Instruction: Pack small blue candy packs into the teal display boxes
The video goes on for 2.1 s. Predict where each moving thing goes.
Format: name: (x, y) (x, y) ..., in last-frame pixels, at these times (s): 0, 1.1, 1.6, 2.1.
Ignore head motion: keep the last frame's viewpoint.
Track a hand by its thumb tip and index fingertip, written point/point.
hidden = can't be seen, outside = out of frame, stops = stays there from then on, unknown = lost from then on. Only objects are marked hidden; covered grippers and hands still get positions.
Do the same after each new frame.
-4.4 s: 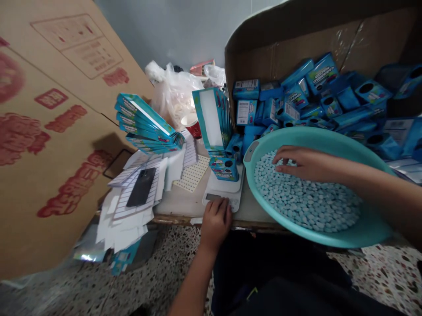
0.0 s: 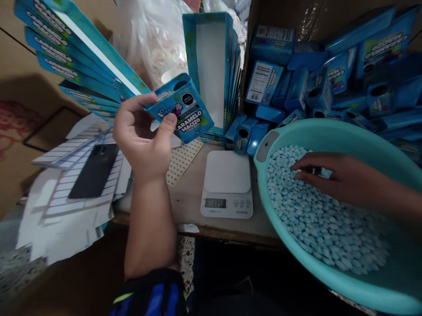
small blue candy box: (179, 109) (218, 156) (210, 151) (186, 148)
left hand: (176, 114)/(154, 100) (217, 171)/(213, 136) (210, 158)/(206, 141) (198, 155)/(184, 141)
right hand: (294, 173)/(287, 171) (294, 200)/(285, 188) (296, 201)/(290, 193) (296, 201)/(290, 193)

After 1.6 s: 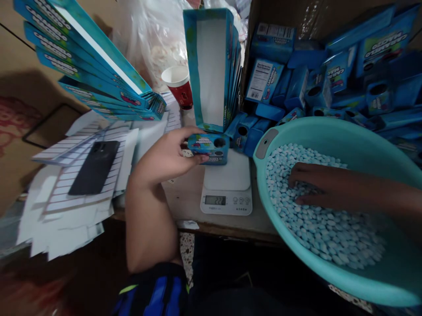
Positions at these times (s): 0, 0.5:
small blue candy box: (209, 148) (186, 146)
left hand: (210, 155)/(206, 139) (198, 152)/(184, 139)

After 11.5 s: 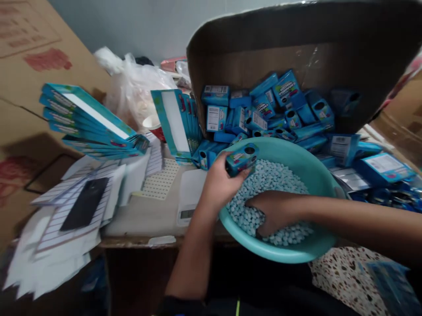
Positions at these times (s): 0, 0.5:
small blue candy box: (241, 161) (238, 180)
left hand: (247, 169)/(238, 152) (207, 197)/(207, 191)

